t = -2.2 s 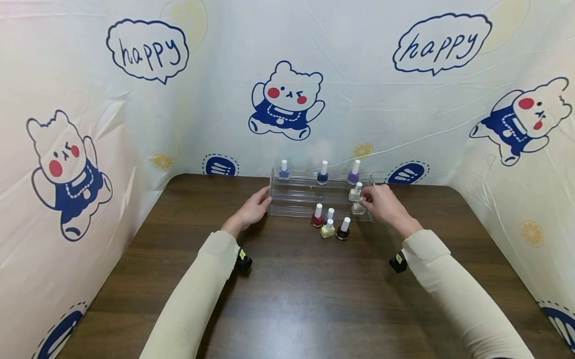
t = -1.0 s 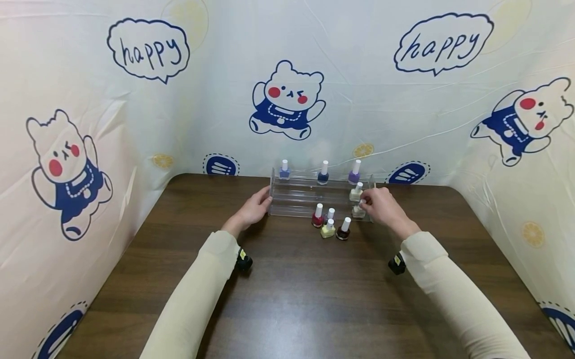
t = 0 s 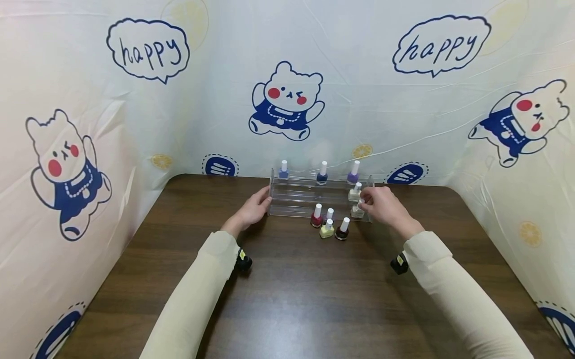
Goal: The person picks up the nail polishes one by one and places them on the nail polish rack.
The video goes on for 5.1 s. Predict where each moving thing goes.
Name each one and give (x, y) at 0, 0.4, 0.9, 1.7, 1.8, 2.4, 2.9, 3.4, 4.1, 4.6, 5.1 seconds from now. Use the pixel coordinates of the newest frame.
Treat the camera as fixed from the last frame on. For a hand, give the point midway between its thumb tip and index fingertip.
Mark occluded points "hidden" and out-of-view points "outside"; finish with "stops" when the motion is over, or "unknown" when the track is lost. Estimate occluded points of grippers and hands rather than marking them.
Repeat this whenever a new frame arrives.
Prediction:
right hand: (352, 202) (354, 202) (355, 203) (351, 209) (351, 210) (345, 213) (338, 219) (335, 221) (334, 221) (337, 218) (338, 215)

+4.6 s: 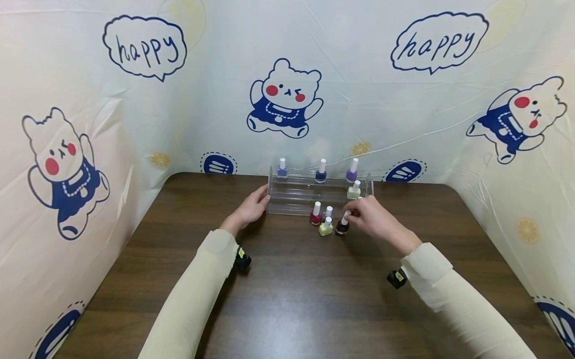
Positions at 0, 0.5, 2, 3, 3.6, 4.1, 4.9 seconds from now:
dark maroon nail polish bottle: (343, 225) (344, 220) (342, 210) (339, 203) (336, 197) (335, 194) (330, 189)
right hand: (336, 216) (337, 213) (334, 203) (332, 194) (329, 189) (327, 186) (322, 180)

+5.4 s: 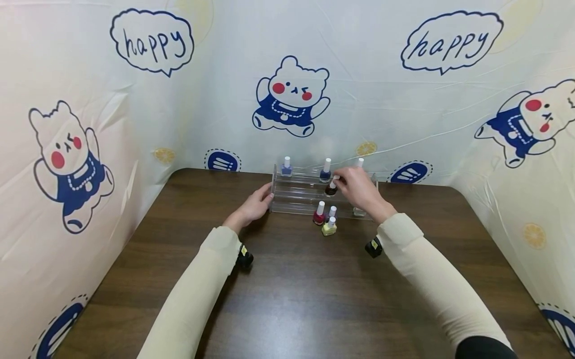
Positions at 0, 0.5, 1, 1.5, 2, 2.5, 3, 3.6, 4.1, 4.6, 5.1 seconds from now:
right hand: (324, 178) (321, 177) (318, 179) (318, 177) (317, 178) (317, 179) (316, 179) (316, 179) (320, 180) (325, 184) (327, 193)

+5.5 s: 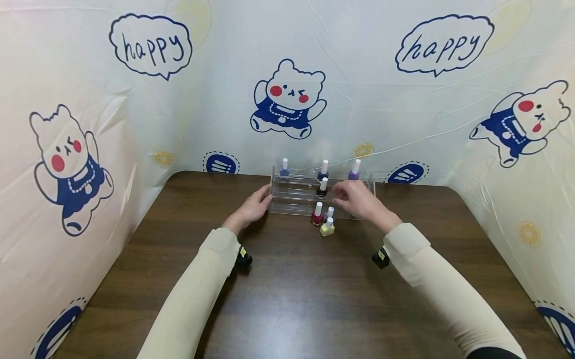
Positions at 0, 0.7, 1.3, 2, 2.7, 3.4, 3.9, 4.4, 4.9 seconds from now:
dusky purple nail polish bottle: (329, 215) (329, 215) (329, 215) (329, 214) (329, 209) (328, 203) (326, 204) stops
right hand: (324, 198) (322, 208) (320, 210) (321, 207) (320, 202) (319, 196) (317, 196) (316, 199) (315, 200)

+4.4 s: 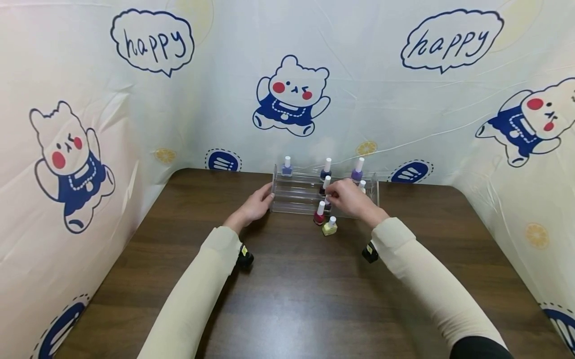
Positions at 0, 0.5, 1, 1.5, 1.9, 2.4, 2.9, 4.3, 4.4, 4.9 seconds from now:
red nail polish bottle: (320, 215) (320, 215) (320, 215) (320, 215) (320, 215) (320, 215) (319, 215) (314, 208) (313, 206) (310, 196)
right hand: (318, 198) (318, 199) (317, 198) (318, 196) (320, 195) (320, 196) (312, 202) (308, 196) (307, 194) (304, 187)

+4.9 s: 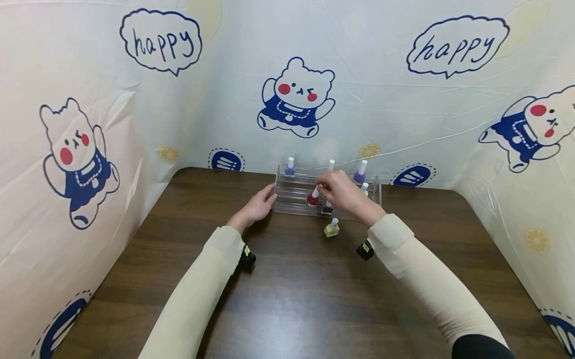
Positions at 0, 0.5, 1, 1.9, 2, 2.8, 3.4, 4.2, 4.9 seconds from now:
red nail polish bottle: (314, 197) (310, 190) (303, 185) (290, 182) stops
right hand: (308, 188) (304, 181) (296, 176) (281, 172) (281, 173) (279, 172) (288, 173) (301, 182) (318, 197)

